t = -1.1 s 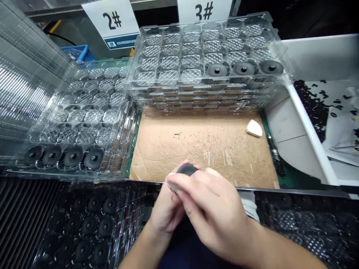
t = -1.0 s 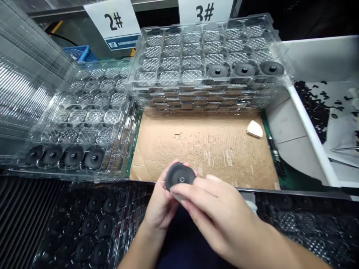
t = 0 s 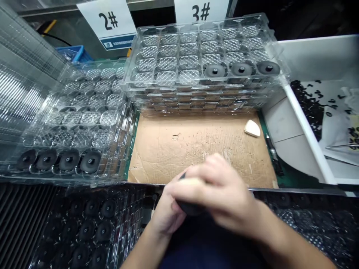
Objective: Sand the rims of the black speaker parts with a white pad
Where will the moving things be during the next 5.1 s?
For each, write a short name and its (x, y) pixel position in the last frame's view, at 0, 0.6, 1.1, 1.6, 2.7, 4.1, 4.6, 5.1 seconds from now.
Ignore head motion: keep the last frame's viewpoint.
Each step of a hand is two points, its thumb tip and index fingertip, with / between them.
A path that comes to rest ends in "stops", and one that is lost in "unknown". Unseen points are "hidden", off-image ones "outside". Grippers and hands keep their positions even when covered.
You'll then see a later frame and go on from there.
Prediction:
black speaker part: (190, 197) (188, 185) (205, 181) (172, 139) (189, 73) stops
left hand: (188, 196)/(200, 171) (191, 206)/(157, 155) (197, 186)/(200, 178) (163, 138)/(169, 135) (157, 172)/(163, 162) unknown
right hand: (197, 186)/(172, 190) (213, 159)/(207, 147) (227, 191)/(212, 188) (203, 119)/(202, 127) (213, 111)/(211, 119) outside unknown

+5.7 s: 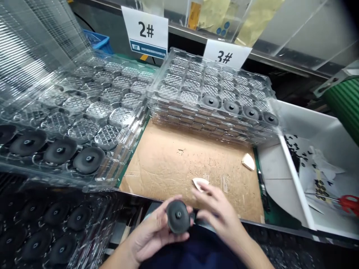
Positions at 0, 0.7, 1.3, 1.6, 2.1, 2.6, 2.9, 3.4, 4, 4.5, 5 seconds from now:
black speaker part: (178, 217) (182, 195) (211, 209) (213, 212) (224, 219) (213, 227) (210, 214) (205, 198) (206, 208) (221, 215) (217, 225)
white wedge-shaped pad: (200, 184) (206, 188) (207, 229) (209, 233) (221, 213) (211, 203) (208, 200) (217, 185) (200, 229) (215, 203) hidden
left hand: (167, 218)/(179, 200) (180, 203)/(179, 179) (220, 219)/(206, 189) (227, 222)/(209, 189) (232, 238)/(214, 193) (214, 228)/(204, 203) (198, 220)/(206, 192) (203, 208)/(199, 184) (214, 221)/(203, 187) (221, 228)/(210, 192) (215, 231)/(212, 199)
right hand: (198, 213)/(191, 191) (206, 189)/(200, 185) (217, 217)/(207, 219) (225, 222)/(214, 222) (246, 218)/(231, 212) (239, 212)/(218, 213) (216, 194)/(208, 193) (222, 192)/(216, 180) (218, 217)/(202, 212) (242, 217)/(222, 209) (238, 209)/(216, 204)

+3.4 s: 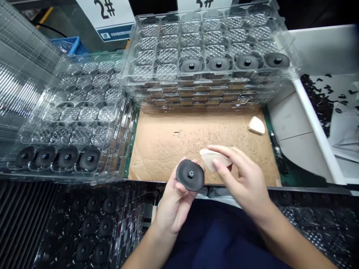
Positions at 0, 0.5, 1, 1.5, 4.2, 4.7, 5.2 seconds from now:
black speaker part: (190, 175) (188, 184) (202, 188) (200, 198) (185, 192) (186, 194) hidden
white wedge-shaped pad: (214, 159) (195, 204) (211, 177) hidden (197, 207) (209, 167) (183, 193)
left hand: (183, 185)/(187, 162) (191, 195)/(189, 165) (196, 201)/(195, 168) (190, 204)/(200, 174) (178, 205)/(183, 170) (168, 207)/(184, 172) unknown
right hand: (211, 165)/(204, 154) (194, 191)/(179, 188) (220, 187)/(202, 182) (209, 180)/(189, 179) (202, 205)/(184, 200) (210, 169)/(200, 163) (219, 189)/(194, 188)

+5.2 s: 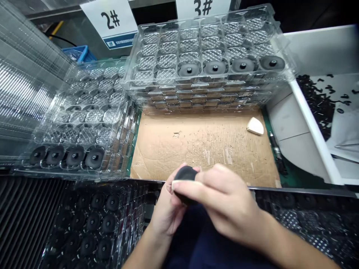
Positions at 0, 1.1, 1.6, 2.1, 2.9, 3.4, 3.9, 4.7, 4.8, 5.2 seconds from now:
black speaker part: hidden (183, 182) (192, 189) (189, 187) (184, 184) (196, 193) (193, 191) (187, 189) (200, 187) (200, 198)
white wedge-shaped pad: (176, 186) (188, 190) (190, 173) (191, 158) (184, 189) (192, 174) (197, 159) (209, 157) stops
right hand: (210, 183)/(187, 182) (183, 183)/(171, 181) (205, 180)/(188, 177) (199, 164)/(184, 163) (181, 190)/(169, 188) (212, 188)/(194, 184) (205, 165)/(190, 161) (212, 172)/(201, 170) (214, 172)/(204, 170) (210, 201)/(205, 197)

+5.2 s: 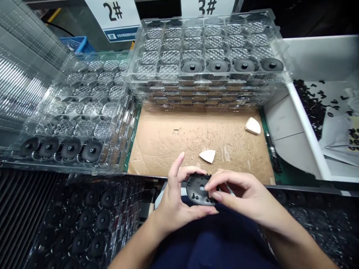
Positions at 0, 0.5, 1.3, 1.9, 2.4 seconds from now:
black speaker part: (201, 190) (209, 208) (218, 196) (270, 204) (288, 216)
left hand: (215, 216)/(182, 156) (223, 240)/(198, 161) (229, 225)/(207, 162) (258, 231)/(267, 205) (240, 226)/(254, 213)
right hand: (211, 193)/(206, 189) (217, 218)/(216, 213) (248, 201)/(247, 204) (282, 200)/(277, 209) (300, 213)/(299, 214)

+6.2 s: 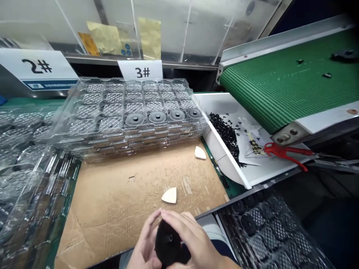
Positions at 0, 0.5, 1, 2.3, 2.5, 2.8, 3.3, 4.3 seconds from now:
black speaker part: (168, 241) (124, 239) (130, 230) (166, 255) (155, 253) (134, 248) (129, 239) (165, 234)
white wedge-shaped pad: (169, 196) (172, 197) (159, 203) hidden hidden hidden (130, 243) (197, 211)
left hand: (155, 262)/(158, 212) (107, 248)/(122, 221) (119, 243)/(130, 213) (157, 268)/(169, 229) unknown
right hand: outside/(162, 219) (173, 202)/(170, 190) (153, 214)/(146, 206) (164, 238)/(142, 252) (159, 235)/(139, 248) (168, 216)/(163, 217) (127, 242)/(115, 239) (197, 211)/(189, 202)

